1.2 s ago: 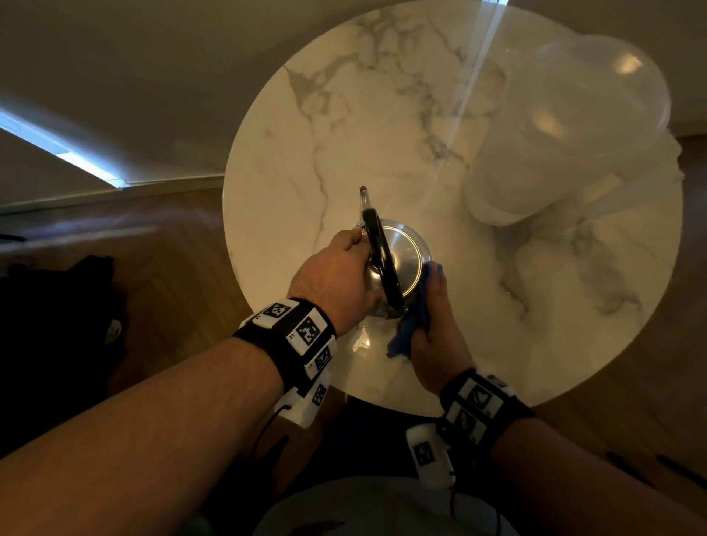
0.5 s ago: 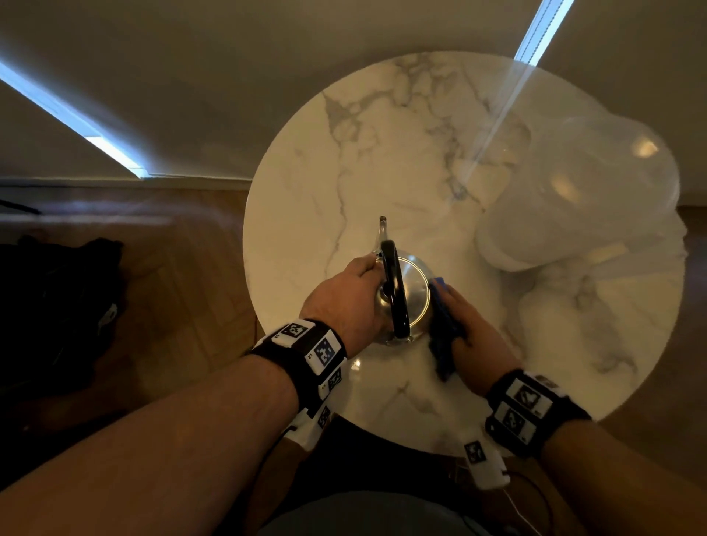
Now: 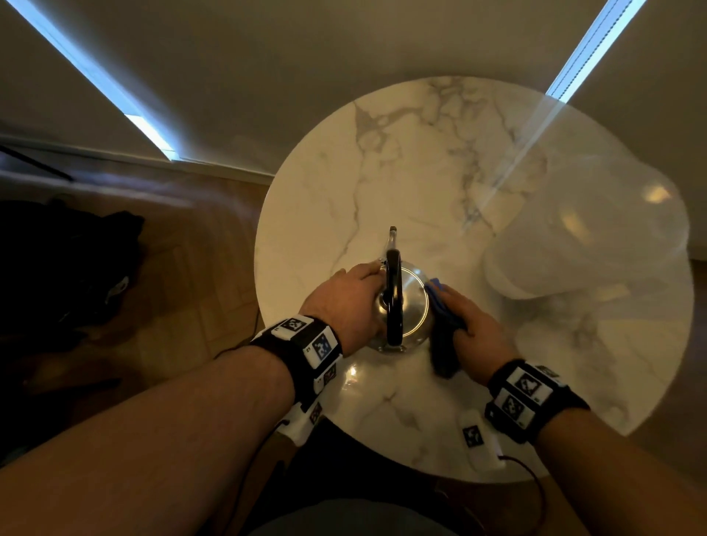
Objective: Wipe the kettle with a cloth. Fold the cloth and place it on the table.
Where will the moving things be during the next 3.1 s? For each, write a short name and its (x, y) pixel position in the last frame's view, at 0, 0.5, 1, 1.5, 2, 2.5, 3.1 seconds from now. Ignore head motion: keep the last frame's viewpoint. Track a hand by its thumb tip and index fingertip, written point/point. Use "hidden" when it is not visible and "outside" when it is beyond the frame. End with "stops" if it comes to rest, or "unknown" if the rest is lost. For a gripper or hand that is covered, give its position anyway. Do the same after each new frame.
steel kettle with black handle: (397, 306) (398, 307) (397, 306) (390, 310) (396, 287) (417, 212) (453, 227)
blue cloth: (442, 329) (433, 302) (430, 348) (459, 381) (487, 357) (497, 344) (553, 393)
left hand: (388, 316)/(392, 277) (391, 315)/(395, 278) (388, 321)/(390, 283) (376, 287)/(410, 250) (407, 264)/(412, 251) (422, 191)/(420, 182) (559, 352)/(549, 342)
right hand: (457, 329)/(428, 280) (434, 301)/(405, 265) (436, 349)/(427, 287) (483, 387)/(460, 352) (505, 323)/(497, 320) (564, 314)/(528, 298) (592, 351)/(560, 329)

